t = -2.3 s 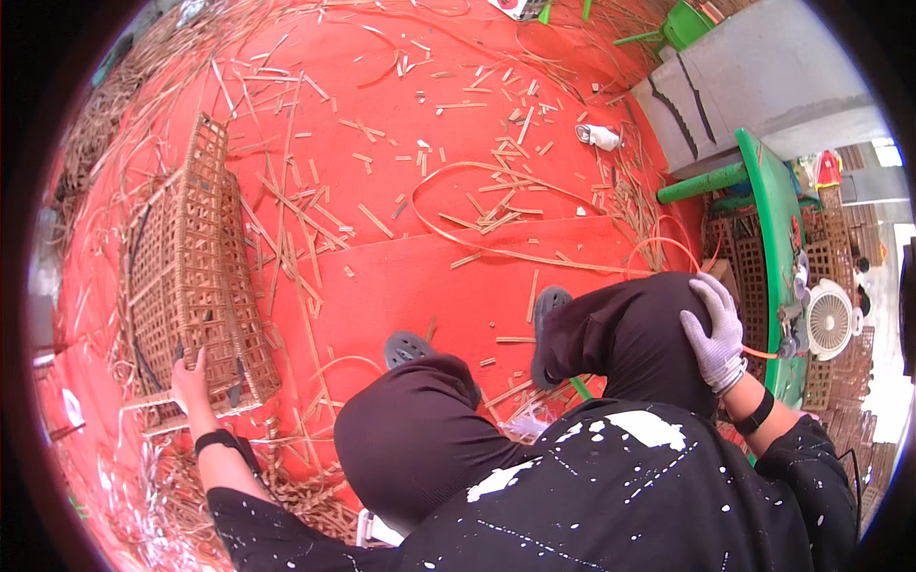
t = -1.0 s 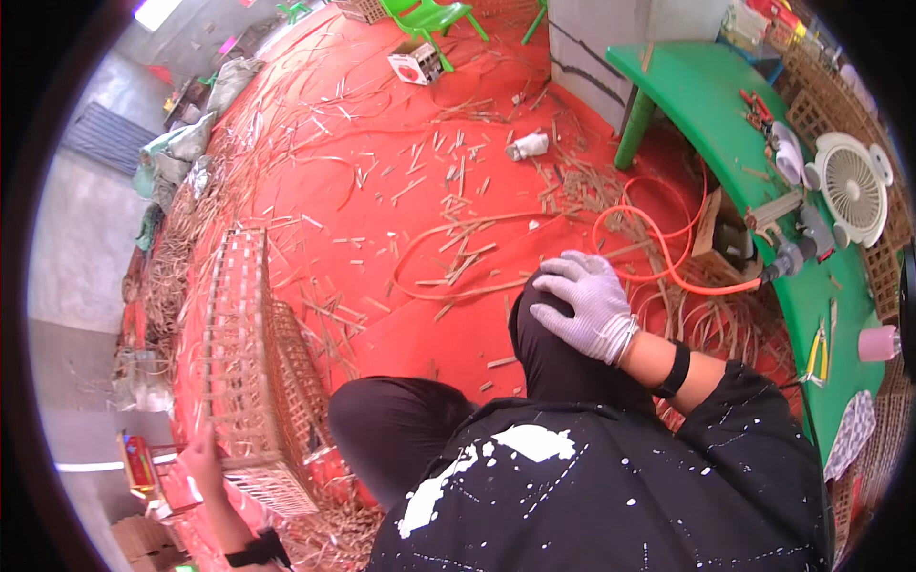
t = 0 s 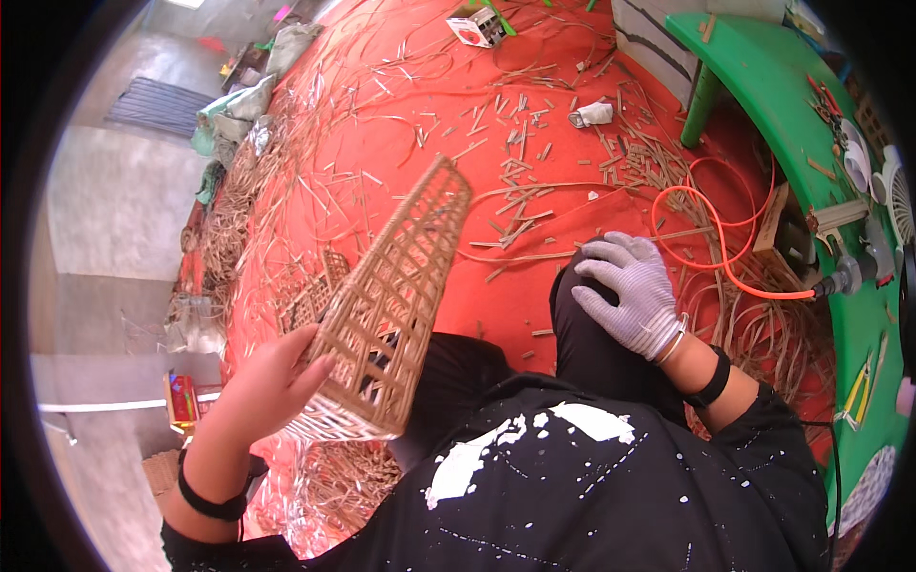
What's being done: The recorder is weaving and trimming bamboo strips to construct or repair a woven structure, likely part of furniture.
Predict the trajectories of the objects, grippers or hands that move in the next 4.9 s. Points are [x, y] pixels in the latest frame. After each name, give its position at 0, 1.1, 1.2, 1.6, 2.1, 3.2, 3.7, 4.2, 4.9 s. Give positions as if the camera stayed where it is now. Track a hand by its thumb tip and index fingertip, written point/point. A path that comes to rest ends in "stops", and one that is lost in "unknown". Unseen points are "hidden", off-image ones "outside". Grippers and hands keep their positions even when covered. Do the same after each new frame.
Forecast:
woven bamboo basket: [384, 300] [407, 294] [397, 299] [382, 271] [384, 166] [408, 168] [439, 178] [507, 149] [494, 199]
left hand: [327, 363]/[322, 337] [284, 411]/[307, 392] [301, 409]/[330, 385] [245, 302]/[272, 278] [363, 328]/[364, 309] [401, 365]/[397, 358] [404, 332]/[363, 301] [326, 287]/[325, 252] [251, 289]/[250, 270]
right hand: [583, 291]/[591, 274] [462, 222]/[499, 195] [454, 237]/[498, 210] [401, 252]/[449, 238] [380, 128]/[395, 137] [345, 124]/[348, 130] [376, 244]/[388, 232] [359, 253]/[367, 246] [363, 222]/[363, 233]

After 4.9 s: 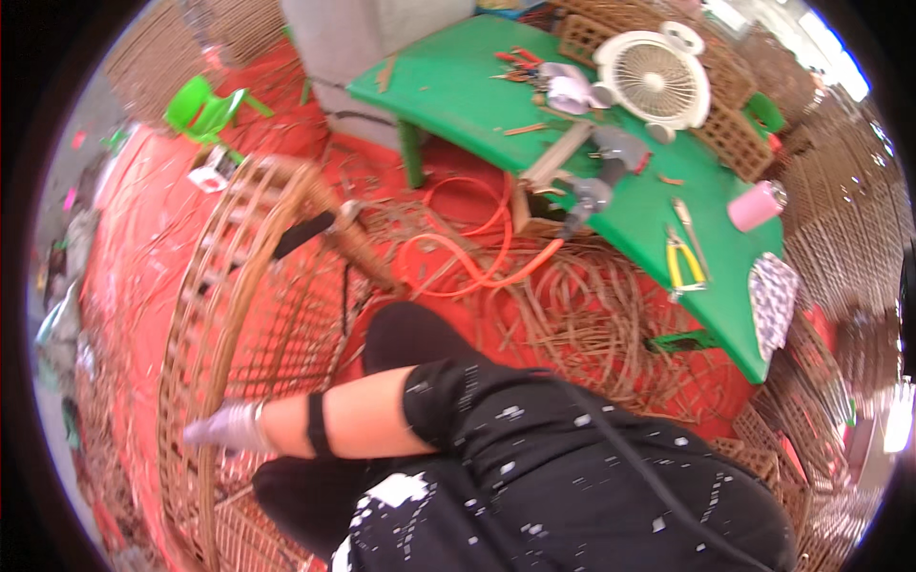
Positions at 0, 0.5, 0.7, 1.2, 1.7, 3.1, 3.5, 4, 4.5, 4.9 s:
woven bamboo basket: [265, 350] [256, 324] [245, 329] [241, 329] [227, 362] [196, 418] stops
yellow-handled pliers: [681, 260] [681, 260] [681, 260] [674, 253] [677, 249] [218, 310] [204, 299] hidden hidden hidden
left hand: [154, 521]/[143, 505] [160, 413]/[148, 393] [159, 402]/[147, 382] [160, 387]/[149, 373] [168, 390]/[151, 373] [174, 401]/[146, 378] [175, 404]/[147, 385] unknown
right hand: [183, 430]/[191, 437] [203, 413]/[224, 410] [400, 322]/[399, 313] [655, 269]/[692, 257] [667, 271]/[689, 262] [229, 304]/[218, 274] [224, 298]/[204, 275] [216, 311]/[193, 291] [208, 313]/[190, 291] [207, 316]/[188, 289]

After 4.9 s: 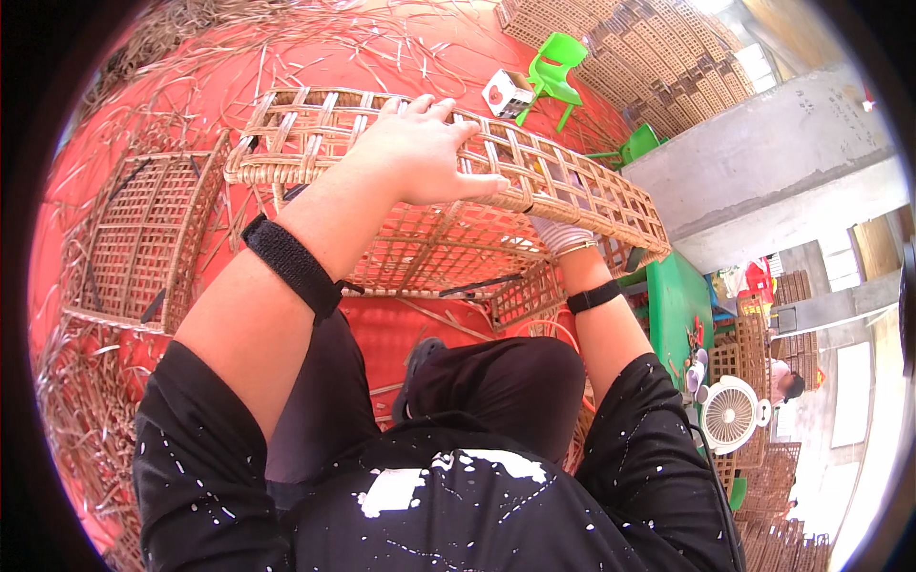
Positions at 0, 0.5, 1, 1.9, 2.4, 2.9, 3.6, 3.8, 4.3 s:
woven bamboo basket: [451, 203] [450, 203] [450, 203] [484, 220] hidden hidden [504, 229] [520, 229] [494, 219]
yellow-handled pliers: hidden hidden [489, 220] [705, 460] [653, 504] [658, 514] stops
right hand: [515, 184]/[529, 156] [513, 187]/[527, 165] [489, 233]/[502, 200] [686, 454]/[697, 459] [641, 498]/[647, 509] [674, 408]/[693, 412] [542, 288]/[537, 280] [482, 227]/[477, 217] [431, 215]/[445, 201]

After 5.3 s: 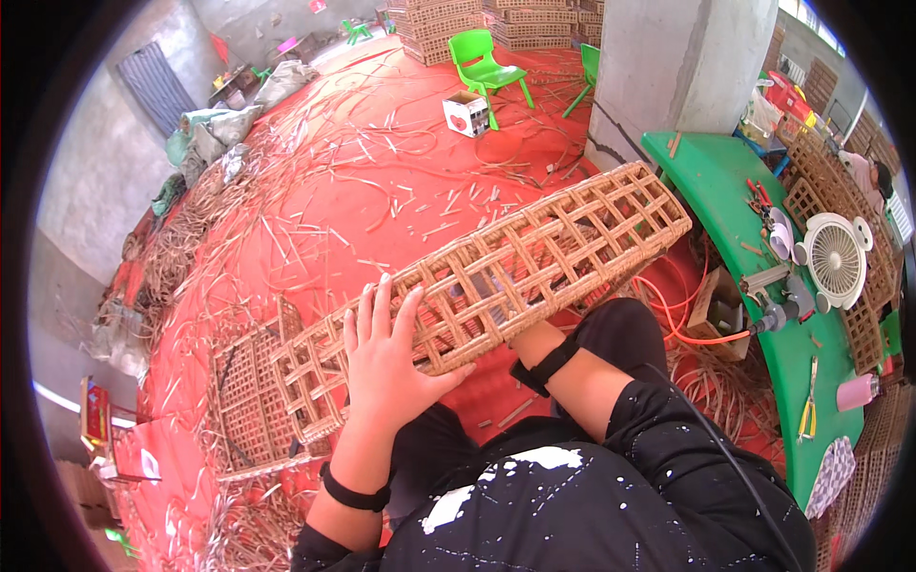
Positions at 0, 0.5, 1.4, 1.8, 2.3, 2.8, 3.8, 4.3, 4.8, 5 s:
woven bamboo basket: [479, 286] [490, 309] [482, 246] [486, 255] [486, 295] [483, 367] [556, 372] [555, 371] stops
left hand: [460, 364]/[414, 287] [467, 391]/[422, 316] [412, 291]/[386, 230] [431, 326]/[402, 258] [456, 368]/[418, 297] [475, 434]/[439, 369] [411, 392]/[397, 360] [409, 390]/[389, 369] stops
right hand: [464, 304]/[467, 280] [455, 324]/[458, 298] [404, 248]/[412, 225] [439, 283]/[445, 258] [448, 326]/[449, 292] [586, 416]/[570, 388] [542, 391]/[535, 335] [801, 328]/[801, 331] [806, 387]/[805, 388] [809, 380]/[807, 381]

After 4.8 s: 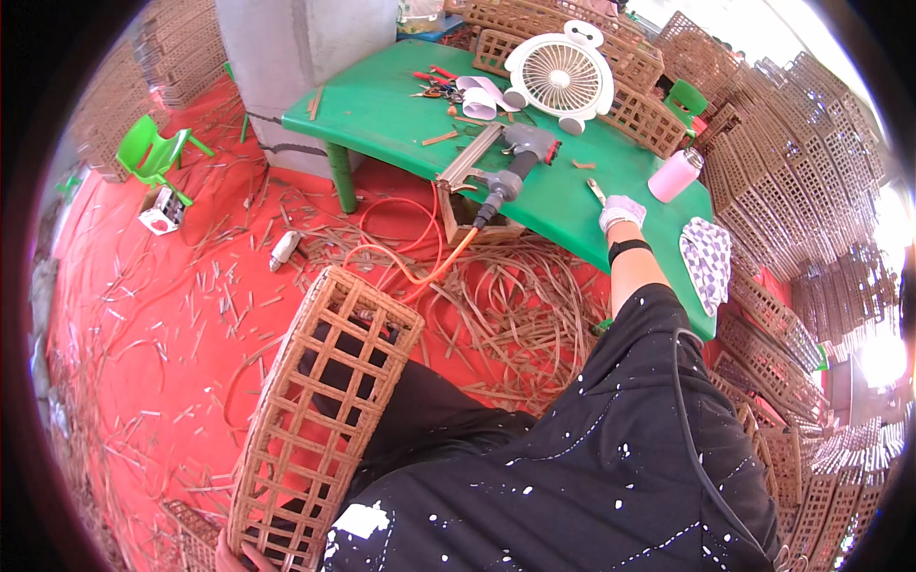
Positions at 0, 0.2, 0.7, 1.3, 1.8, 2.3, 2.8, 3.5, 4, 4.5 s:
woven bamboo basket: [318, 422] [318, 421] [319, 419] [318, 422] [312, 435] [293, 451] [261, 513] [245, 526] stops
pointed metal weaving tool: [598, 193] [598, 193] [598, 193] [581, 186] [599, 112] [93, 405] hidden outside outside outside
left hand: [242, 539]/[223, 533] [241, 540]/[222, 532] [243, 541]/[222, 531] [244, 545]/[224, 532] [249, 544]/[228, 532] [257, 542]/[228, 532] [257, 538]/[227, 530] [261, 525]/[236, 517] [261, 529]/[245, 526] [260, 529]/[245, 528]
right hand: [610, 208]/[611, 210] [608, 201]/[607, 203] [622, 202]/[624, 199] [583, 188]/[589, 193] [585, 120]/[585, 116] [262, 219]/[255, 211] [267, 491]/[249, 482] [254, 440]/[232, 431] [241, 447]/[208, 427] [226, 446]/[204, 443]

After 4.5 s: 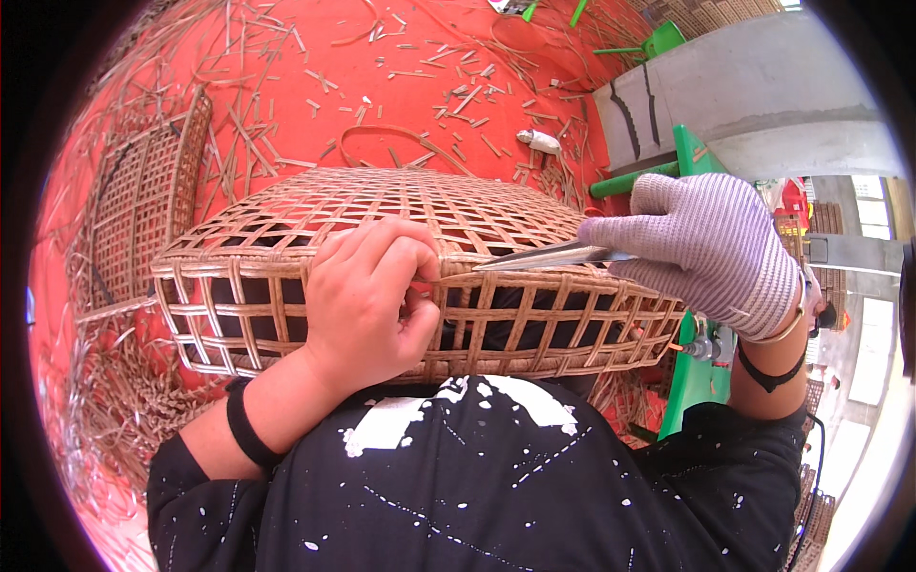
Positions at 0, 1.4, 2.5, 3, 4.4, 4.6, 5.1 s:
woven bamboo basket: [412, 269] [435, 247] [443, 249] [441, 253] [428, 269] [423, 263] [435, 268]
pointed metal weaving tool: [551, 256] [543, 209] [530, 268] [526, 267] [519, 244] [502, 248] [488, 237]
left hand: [410, 293]/[416, 278] [406, 294]/[419, 277] [410, 295]/[426, 281] [413, 294]/[426, 274] [411, 288]/[438, 240] [411, 288]/[426, 245] [421, 288]/[426, 257]
right hand: [623, 274]/[600, 230] [588, 223]/[561, 195] [554, 292]/[569, 275] [551, 293]/[569, 265] [576, 254]/[588, 237] [541, 261]/[561, 245] [515, 254]/[542, 244]

